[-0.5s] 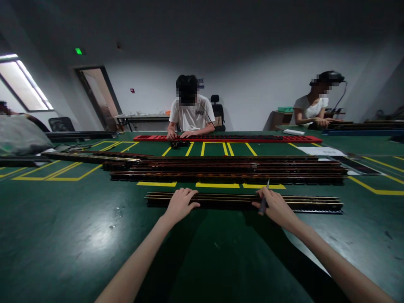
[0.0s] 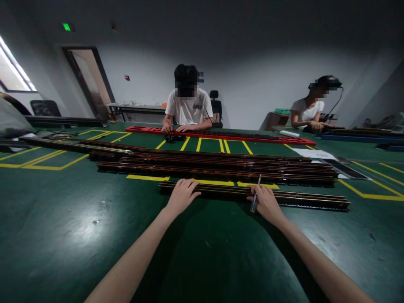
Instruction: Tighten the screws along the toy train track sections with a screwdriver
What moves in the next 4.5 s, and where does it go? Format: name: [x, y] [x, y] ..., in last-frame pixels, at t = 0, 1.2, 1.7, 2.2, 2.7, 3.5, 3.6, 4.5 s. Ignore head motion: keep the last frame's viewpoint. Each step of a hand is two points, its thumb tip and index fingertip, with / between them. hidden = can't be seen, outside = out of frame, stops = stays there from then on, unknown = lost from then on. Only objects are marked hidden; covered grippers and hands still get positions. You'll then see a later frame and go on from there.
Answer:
slim purple-gray screwdriver: [255, 199] [255, 187] [252, 188] [200, 175] [192, 178] [192, 181] [192, 181] [195, 178]
long black train track section with brass rails: [246, 194] [246, 185] [246, 185] [245, 185] [242, 183] stops
left hand: [199, 192]/[199, 184] [173, 178]/[170, 175] [172, 178]/[171, 175] [166, 176]/[171, 175] [166, 177]/[169, 179] stops
right hand: [249, 194]/[249, 194] [250, 187]/[253, 185] [246, 186]/[246, 182] [189, 171]/[186, 174] [177, 177]/[179, 179] stops

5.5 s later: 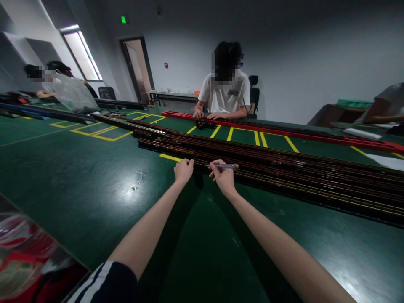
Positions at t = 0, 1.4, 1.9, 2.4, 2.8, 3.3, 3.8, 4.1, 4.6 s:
long black train track section with brass rails: [276, 184] [271, 184] [271, 184] [269, 183] stops
left hand: [191, 160]/[192, 164] [192, 167]/[199, 159] [192, 164]/[199, 159] [188, 163]/[196, 158] [192, 165]/[197, 157] [196, 166]/[200, 159] stops

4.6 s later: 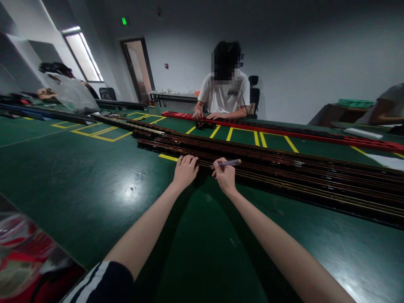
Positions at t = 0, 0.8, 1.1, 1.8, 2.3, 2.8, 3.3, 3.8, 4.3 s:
long black train track section with brass rails: [267, 184] [260, 183] [260, 183] [260, 183] [260, 183] [256, 182] [248, 179] [246, 179] [245, 179]
left hand: [197, 165]/[199, 159] [186, 165]/[194, 158] [189, 165]/[196, 157] [197, 167]/[198, 159] [197, 166]/[198, 159] [194, 165]/[197, 158] [187, 164]/[193, 157] [191, 167]/[197, 158] [195, 167]/[197, 159]

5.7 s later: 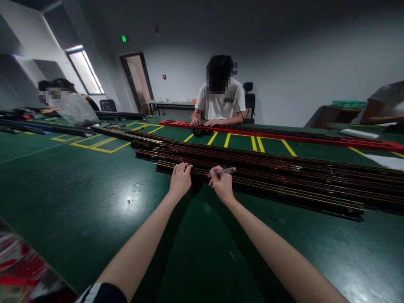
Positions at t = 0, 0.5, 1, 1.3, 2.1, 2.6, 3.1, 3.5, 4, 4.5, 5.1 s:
long black train track section with brass rails: [239, 184] [237, 182] [237, 182] [238, 182] [231, 181] [225, 179] [225, 179] [224, 179] [221, 179] stops
left hand: [188, 173]/[193, 167] [188, 175]/[195, 166] [196, 175]/[196, 167] [196, 175]/[196, 168] [193, 174]/[194, 167] [186, 174]/[194, 166] [193, 175]/[194, 166] [195, 175]/[194, 167] [193, 175]/[194, 167] stops

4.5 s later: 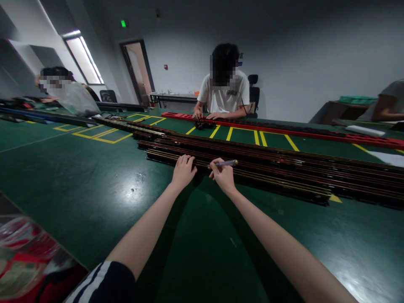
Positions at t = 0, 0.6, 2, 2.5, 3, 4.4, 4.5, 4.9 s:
long black train track section with brass rails: [222, 171] [222, 171] [216, 169] [216, 169] [216, 169] [209, 166] stops

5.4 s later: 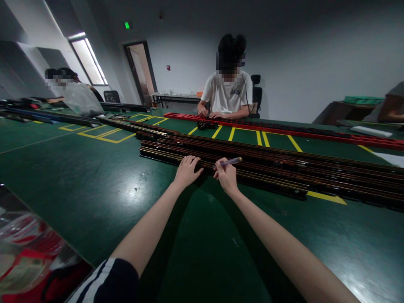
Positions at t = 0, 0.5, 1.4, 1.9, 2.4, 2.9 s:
long black train track section with brass rails: [210, 167] [211, 167] [206, 165] [201, 165] stops
left hand: [201, 168]/[200, 160] [200, 168]/[199, 160] [196, 166]/[200, 159] [190, 167]/[199, 159] [196, 168]/[201, 159] [200, 168]/[200, 160]

